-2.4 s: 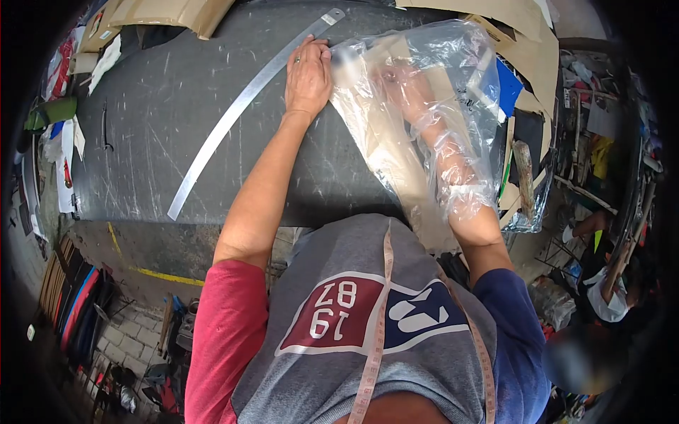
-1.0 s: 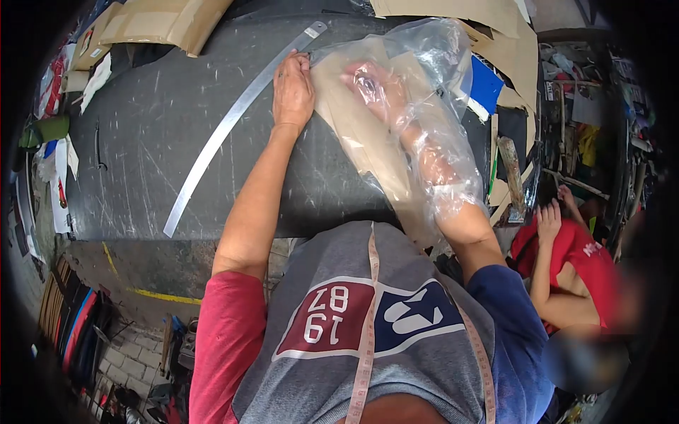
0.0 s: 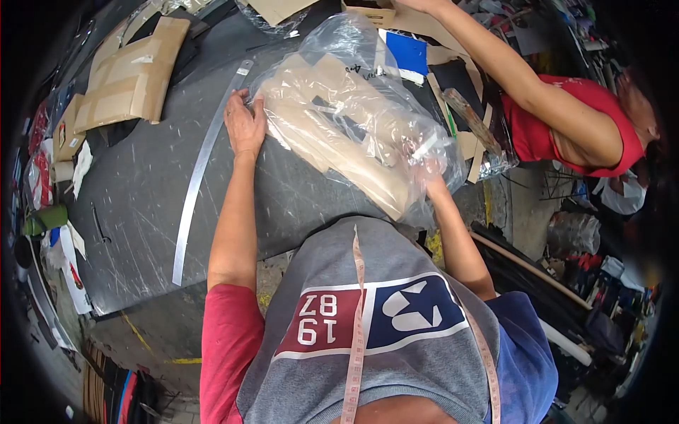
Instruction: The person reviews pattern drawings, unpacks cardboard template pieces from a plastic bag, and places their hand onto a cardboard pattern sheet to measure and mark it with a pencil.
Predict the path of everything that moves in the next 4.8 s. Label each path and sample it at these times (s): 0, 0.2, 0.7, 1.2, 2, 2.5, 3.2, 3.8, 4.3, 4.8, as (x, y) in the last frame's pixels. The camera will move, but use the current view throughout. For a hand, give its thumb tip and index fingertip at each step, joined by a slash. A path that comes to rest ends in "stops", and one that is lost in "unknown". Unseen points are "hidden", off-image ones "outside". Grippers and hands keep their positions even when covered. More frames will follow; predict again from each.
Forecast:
clear plastic bag of cardboard templates: (350, 122) (352, 123) (351, 117) (360, 117) (279, 62) (222, 30) (224, 25) stops
small rectangular cardboard piece: hidden hidden (426, 167) (422, 169) (378, 144) (391, 174) (383, 160) (377, 163) (379, 175) (369, 172)
large creased cardboard pattern sheet: (280, 8) (280, 8) (280, 8) (280, 8) (280, 8) (280, 8) outside outside outside outside
left hand: (257, 97)/(245, 93) (263, 101)/(248, 92) (269, 134)/(255, 127) (334, 157)/(335, 157) (250, 101)/(229, 85) (203, 7)/outside outside outside (289, 9)/(292, 24) outside
right hand: (401, 148)/(401, 139) (415, 152)/(401, 147) (379, 162)/(385, 148) (380, 164)/(379, 159) (377, 172)/(377, 159) (389, 185)/(390, 177) (380, 175)/(382, 161) (381, 179)/(384, 157) (387, 192)/(388, 169) (379, 187)/(378, 165)

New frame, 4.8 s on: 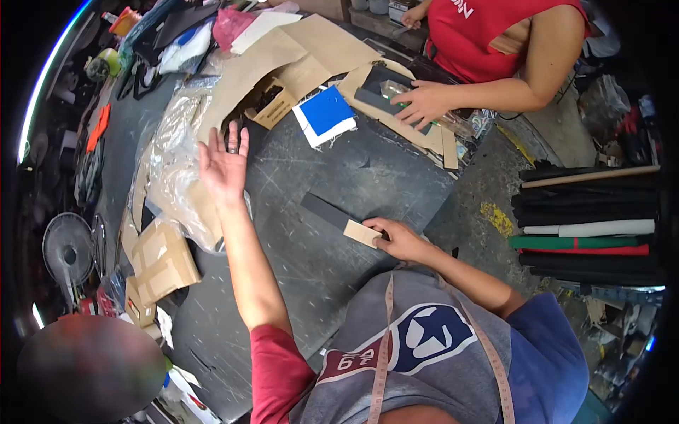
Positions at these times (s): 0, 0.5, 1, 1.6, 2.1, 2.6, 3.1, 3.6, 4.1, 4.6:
small rectangular cardboard piece: (363, 234) (346, 235) (318, 274) stops
large creased cardboard pattern sheet: (244, 81) (255, 253) (259, 317) (266, 320) (262, 319) (265, 324) (264, 320) (263, 321) (265, 318) (260, 337)
green pencil: (403, 105) (403, 105) (403, 105) (403, 105) (403, 105) (403, 105) (403, 105) (403, 105) (371, 177) (339, 247)
left hand: (200, 145)/(213, 128) (232, 323)/(231, 316) (245, 367)/(238, 363) (256, 368)/(246, 369) (253, 365)/(243, 366) (255, 366)/(244, 369) (255, 367)/(244, 368) (254, 367)/(244, 368) (258, 365)/(247, 367) (250, 370)/(248, 366)
right hand: (376, 243)/(365, 225) (351, 249)/(345, 225) (331, 278)/(328, 257) (417, 175)/(426, 157) (421, 175)/(433, 158) (421, 172)/(429, 158) (429, 166)/(432, 152) (439, 107)/(432, 94) (430, 93)/(431, 82) (338, 250)/(334, 241)

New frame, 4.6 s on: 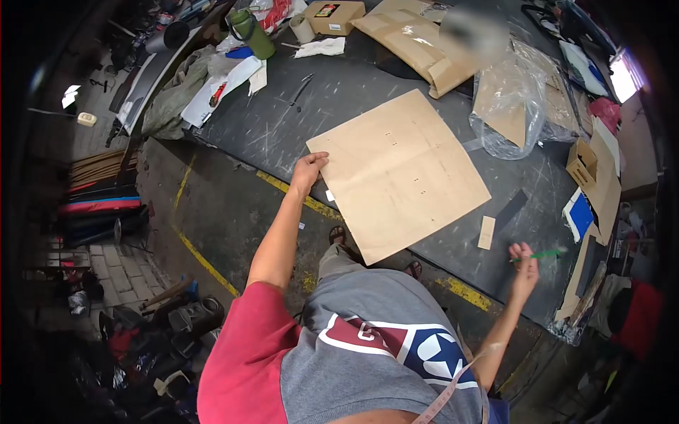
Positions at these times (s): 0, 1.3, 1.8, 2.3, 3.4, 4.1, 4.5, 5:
large creased cardboard pattern sheet: (399, 173) (358, 157) (297, 134) (278, 128) (261, 125) (269, 123) (277, 131) (280, 130)
green pencil: (537, 255) (374, 231) (300, 204) (289, 180) (274, 161) (282, 167) (315, 189) (201, 280)
left hand: (327, 159)/(327, 155) (316, 209)/(335, 182) (259, 155)/(272, 150) (243, 177)/(253, 150) (266, 120)/(265, 101) (274, 127)/(275, 106) (297, 125)/(297, 104) (298, 125)/(295, 107)
right hand: (524, 251)/(522, 245) (357, 233)/(369, 230) (296, 209)/(308, 209) (287, 187)/(294, 185) (273, 167)/(282, 169) (274, 175)/(283, 175) (307, 192)/(315, 192) (230, 217)/(227, 200)

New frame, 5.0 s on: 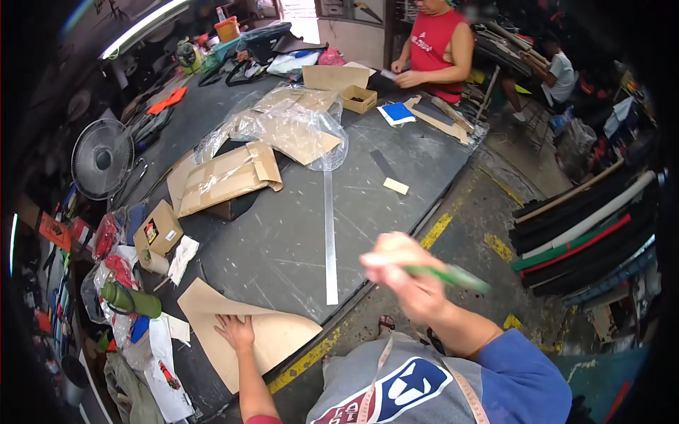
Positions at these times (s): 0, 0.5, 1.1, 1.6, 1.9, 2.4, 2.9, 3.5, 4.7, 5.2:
green pencil: (440, 276) hidden hidden hidden hidden hidden (591, 377) (541, 414) (313, 307) (301, 316)

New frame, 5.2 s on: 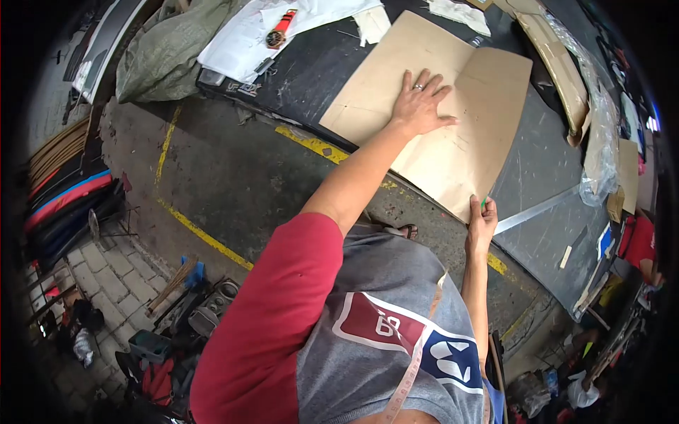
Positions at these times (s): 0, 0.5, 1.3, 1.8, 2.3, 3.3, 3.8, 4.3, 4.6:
large creased cardboard pattern sheet: (435, 111) (429, 108) (404, 95) (403, 93) (401, 98) (405, 102) (408, 104) (479, 180) (505, 187)
green pencil: (484, 206) (497, 191) (476, 166) (469, 162) (485, 205) (473, 209) (462, 162) (549, 240) (548, 263)
left hand: (457, 125)/(450, 86) (454, 125)/(447, 86) (432, 113)/(417, 67) (423, 105)/(408, 62) (445, 139)/(449, 100) unknown
right hand: (475, 196)/(475, 198) (483, 191)/(484, 195) (464, 165)/(457, 176) (455, 159)/(450, 171) (471, 192)/(463, 194) (456, 204)/(454, 207) (448, 174)/(447, 174) (534, 238)/(531, 237) (535, 257)/(532, 257)

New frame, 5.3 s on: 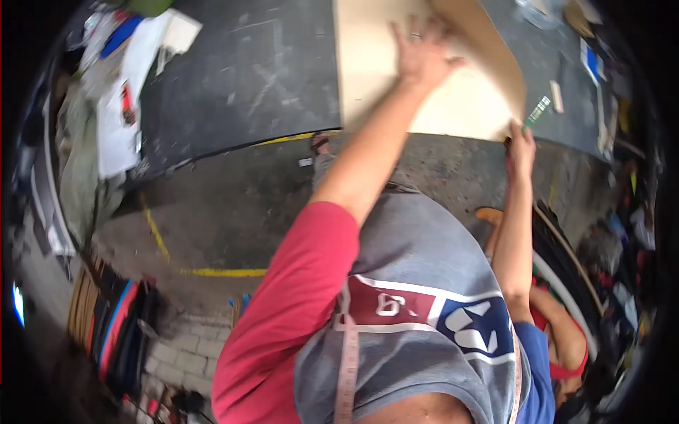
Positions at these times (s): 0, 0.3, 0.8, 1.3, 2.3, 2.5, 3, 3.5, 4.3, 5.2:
large creased cardboard pattern sheet: (426, 64) (431, 55) (455, 59) (460, 61) (481, 66) (527, 77) (554, 104) (558, 104) (545, 77) (547, 81)
green pencil: (536, 113) (535, 120) (537, 152) (539, 148) (533, 69) (581, 98) (598, 120) (601, 123) (574, 93) (576, 113)
left hand: (469, 65)/(455, 28) (463, 64)/(465, 40) (487, 97)/(481, 42) (487, 98)/(480, 42) (495, 84)/(484, 36) (519, 81)/(509, 38) (546, 103)/(541, 68) (546, 104)/(542, 70) (548, 99)/(534, 94) (567, 152)/(565, 120)
right hand: (512, 119)/(510, 120) (517, 120)/(517, 123) (527, 137)/(525, 135) (532, 145)/(529, 143) (529, 82)/(527, 79) (576, 95)/(573, 87) (595, 116)/(592, 111) (597, 118)/(592, 113) (566, 101)/(567, 98) (569, 120)/(572, 123)

